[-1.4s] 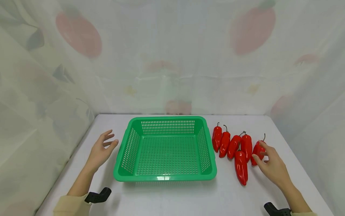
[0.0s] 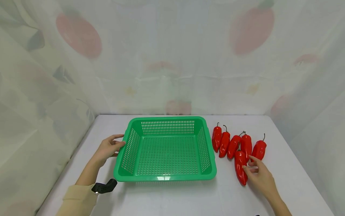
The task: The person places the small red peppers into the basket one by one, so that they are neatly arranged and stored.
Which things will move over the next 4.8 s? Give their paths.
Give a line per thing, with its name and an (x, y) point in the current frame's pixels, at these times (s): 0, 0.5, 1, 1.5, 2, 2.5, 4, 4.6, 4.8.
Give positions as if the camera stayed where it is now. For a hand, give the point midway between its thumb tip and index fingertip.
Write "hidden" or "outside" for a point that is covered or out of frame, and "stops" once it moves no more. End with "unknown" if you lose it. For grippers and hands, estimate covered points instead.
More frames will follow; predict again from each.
long red pepper: (241, 167) (241, 167) (241, 167) (241, 167) (241, 167) (242, 167) (242, 155) (236, 148) (234, 145)
right hand: (243, 163) (242, 163) (239, 162) (239, 162) (238, 162) (240, 162) (240, 149) (235, 142) (232, 139)

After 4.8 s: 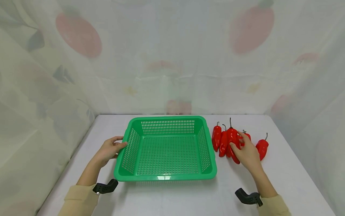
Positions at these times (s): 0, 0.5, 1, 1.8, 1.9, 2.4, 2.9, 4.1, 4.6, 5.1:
long red pepper: (234, 145) (228, 140) (222, 132) (206, 127) (204, 126) (195, 127) (187, 129) (167, 134) (163, 136) (157, 142)
right hand: (232, 139) (227, 133) (220, 125) (203, 119) (200, 118) (192, 120) (183, 121) (163, 127) (158, 130) (151, 135)

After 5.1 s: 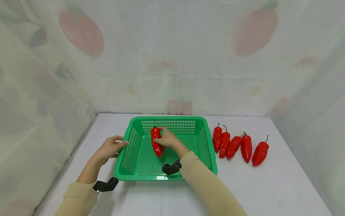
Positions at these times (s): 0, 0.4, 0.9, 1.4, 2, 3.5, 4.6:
long red pepper: (157, 142) (151, 145) (147, 150) (142, 154) (140, 158) stops
right hand: (151, 135) (145, 139) (143, 144) (139, 148) (137, 153) (139, 149) (143, 135)

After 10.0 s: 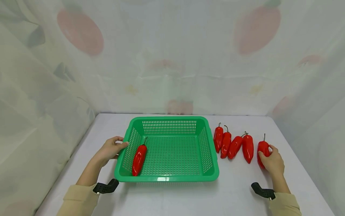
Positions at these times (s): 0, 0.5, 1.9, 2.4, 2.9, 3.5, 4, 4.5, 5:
plump red pepper: (263, 155) (263, 153) (246, 137) (235, 130) (225, 125) (210, 123) (199, 123) (186, 126) (173, 130)
right hand: (265, 150) (264, 149) (244, 132) (232, 125) (222, 119) (206, 116) (193, 117) (181, 119) (167, 123)

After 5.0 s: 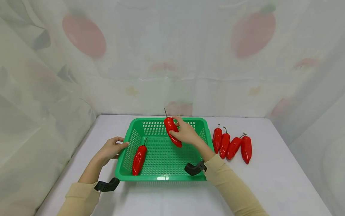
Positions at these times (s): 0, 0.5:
plump red pepper: (172, 131) (164, 135)
right hand: (167, 124) (158, 128)

